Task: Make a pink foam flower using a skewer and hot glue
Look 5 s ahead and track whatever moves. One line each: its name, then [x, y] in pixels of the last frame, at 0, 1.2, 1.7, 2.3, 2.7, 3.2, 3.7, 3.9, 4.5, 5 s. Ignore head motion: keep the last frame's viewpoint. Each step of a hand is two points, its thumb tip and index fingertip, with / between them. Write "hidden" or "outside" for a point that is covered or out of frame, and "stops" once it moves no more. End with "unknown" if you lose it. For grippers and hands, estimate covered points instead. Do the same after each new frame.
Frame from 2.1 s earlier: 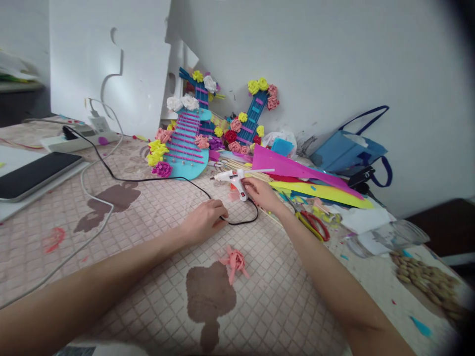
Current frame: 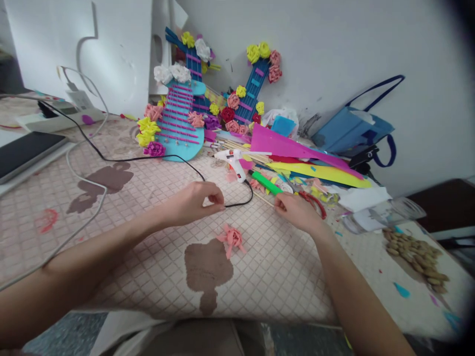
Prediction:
pink foam flower: [232, 238] [234, 238] [233, 238] [232, 239] [232, 239] [235, 242] [235, 246] [235, 246] [235, 249] [236, 250]
wooden skewer: [273, 206] [265, 263] [267, 263] [261, 255] [262, 258] [269, 273] [270, 278] [272, 278] [272, 276] [273, 274]
left hand: [222, 208]/[220, 209] [225, 257]/[230, 253] [229, 258]/[230, 257] [228, 252]/[227, 256] [229, 253]/[228, 257] [231, 256]/[228, 258] [233, 260]/[232, 263] [234, 265]/[235, 264] [234, 264]/[236, 259] [232, 265]/[234, 260]
right hand: [280, 206]/[280, 209] [253, 264]/[246, 260] [250, 263]/[245, 260] [236, 263]/[237, 255] [233, 258]/[236, 258] [237, 261]/[237, 263] [236, 263]/[236, 265] [236, 263]/[236, 266] stops

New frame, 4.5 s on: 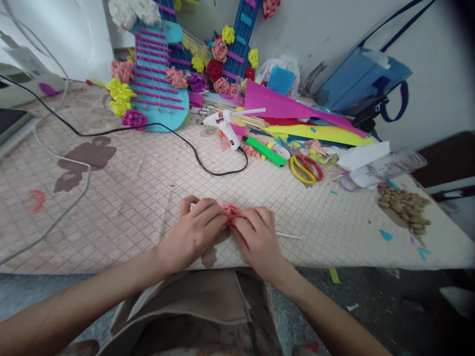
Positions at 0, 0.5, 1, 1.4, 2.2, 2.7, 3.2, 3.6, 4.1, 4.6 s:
white hot glue gun: [223, 122] [223, 122] [223, 122] [223, 122] [223, 122] [220, 120] [257, 143] [265, 175] [250, 216] [243, 219]
pink foam flower: [231, 214] [231, 214] [231, 216] [232, 215] [229, 215] [229, 215] [227, 214] [211, 215] stops
wooden skewer: [265, 231] [266, 230] [264, 230] [276, 228] [271, 168] [268, 168] [263, 169] [259, 170] stops
left hand: [228, 225]/[231, 221] [227, 226]/[229, 222] [228, 226]/[228, 226] [224, 223]/[226, 227] [226, 225]/[226, 229] [225, 224]/[224, 229] [223, 222]/[223, 225] [202, 225]/[208, 221] [204, 227]/[211, 228] [203, 227]/[212, 228]
right hand: [234, 226]/[231, 229] [234, 226]/[234, 228] [243, 229]/[243, 224] [285, 231]/[281, 228] [267, 166]/[264, 165] [222, 137]/[228, 137] [258, 167]/[254, 158] [264, 194]/[261, 190] [266, 226]/[256, 223] [261, 229]/[256, 226]

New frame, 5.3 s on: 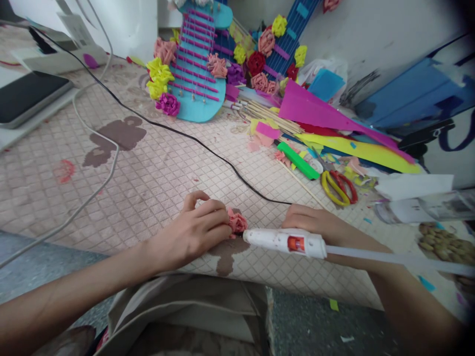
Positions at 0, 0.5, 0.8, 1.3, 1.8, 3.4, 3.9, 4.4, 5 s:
white hot glue gun: [286, 241] [297, 241] [296, 237] [305, 235] [304, 237] [310, 182] [258, 118] [252, 120] [252, 119]
pink foam flower: [237, 221] [239, 221] [241, 219] [244, 219] [245, 219] [226, 198] [236, 156] [229, 156] [233, 160]
left hand: [233, 234]/[234, 237] [237, 232]/[233, 232] [239, 229]/[233, 230] [240, 226]/[232, 225] [243, 228]/[246, 207] [221, 203]/[228, 191] [233, 163]/[238, 152] [228, 163]/[233, 150] [230, 167]/[237, 152]
right hand: [296, 252]/[285, 244] [302, 250]/[285, 238] [301, 247]/[284, 235] [310, 246]/[290, 234] [306, 245]/[290, 236] [295, 196]/[296, 192] [259, 138]/[256, 132] [255, 139]/[255, 134] [254, 139]/[254, 133]

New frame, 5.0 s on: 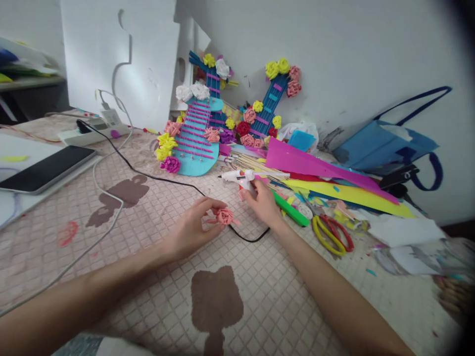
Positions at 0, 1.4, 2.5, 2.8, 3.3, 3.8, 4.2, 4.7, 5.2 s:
right hand: [244, 191]/[245, 185] [244, 192]/[246, 183] [246, 193]/[247, 186] [244, 194]/[248, 185] [249, 193]/[249, 190] [245, 200]/[245, 192] [248, 200]/[248, 186] [252, 229]/[251, 216] [230, 242]/[231, 243]

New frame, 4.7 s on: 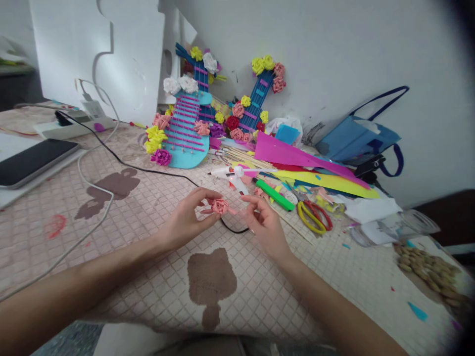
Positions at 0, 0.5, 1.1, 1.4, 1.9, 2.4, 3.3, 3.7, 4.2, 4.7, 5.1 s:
white hot glue gun: [232, 175] [232, 175] [232, 175] [232, 175] [232, 175] [232, 175] [232, 175] [236, 170] [238, 154] [256, 177] [278, 170]
pink foam flower: [220, 206] [221, 206] [217, 201] [215, 198] [219, 203] [219, 202] [222, 209] [221, 208] [233, 239] [238, 250] [242, 261]
left hand: [220, 212]/[223, 199] [220, 213]/[222, 199] [217, 207]/[219, 194] [216, 205]/[216, 190] [220, 209]/[220, 194] [219, 209]/[221, 194] [220, 214]/[224, 201] [219, 213]/[223, 200] [227, 249]/[240, 234] [232, 259]/[246, 244] [232, 271]/[253, 255]
right hand: [242, 211]/[242, 200] [222, 223]/[223, 225] [278, 188]/[282, 197] [254, 198]/[252, 204] [226, 214]/[229, 220] [304, 178]/[300, 197] [260, 181]/[258, 185] [241, 182]/[250, 184] [241, 172]/[243, 173] [249, 196]/[256, 190] [264, 187]/[273, 191]

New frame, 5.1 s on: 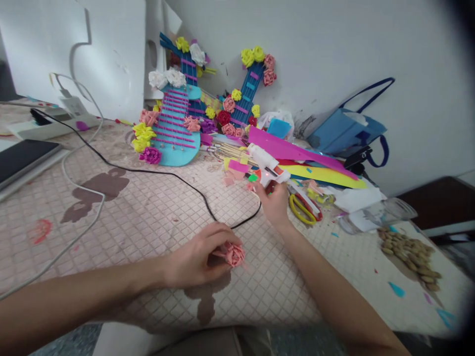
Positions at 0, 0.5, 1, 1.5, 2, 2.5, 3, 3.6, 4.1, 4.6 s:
white hot glue gun: [267, 165] [260, 168] [277, 167] [263, 170] [260, 173] [257, 175] [259, 175] [260, 172] [260, 171] [253, 170]
pink foam flower: [235, 255] [231, 249] [231, 252] [229, 245] stops
left hand: [225, 265]/[244, 248] [225, 255]/[239, 245] [224, 258]/[238, 245] [225, 251]/[233, 241] [227, 252]/[234, 237] [212, 203]/[214, 194] [241, 175]/[237, 173] [235, 168]/[234, 177] [236, 175]/[227, 187] [206, 177]/[202, 175]
right hand: [255, 182]/[264, 186] [251, 187]/[260, 187] [261, 181]/[267, 190] [255, 185]/[261, 195] [253, 185]/[261, 196] [251, 187]/[256, 194] [250, 187]/[257, 195] [250, 187]/[250, 188] [251, 186]/[251, 185] [249, 186]/[254, 189]

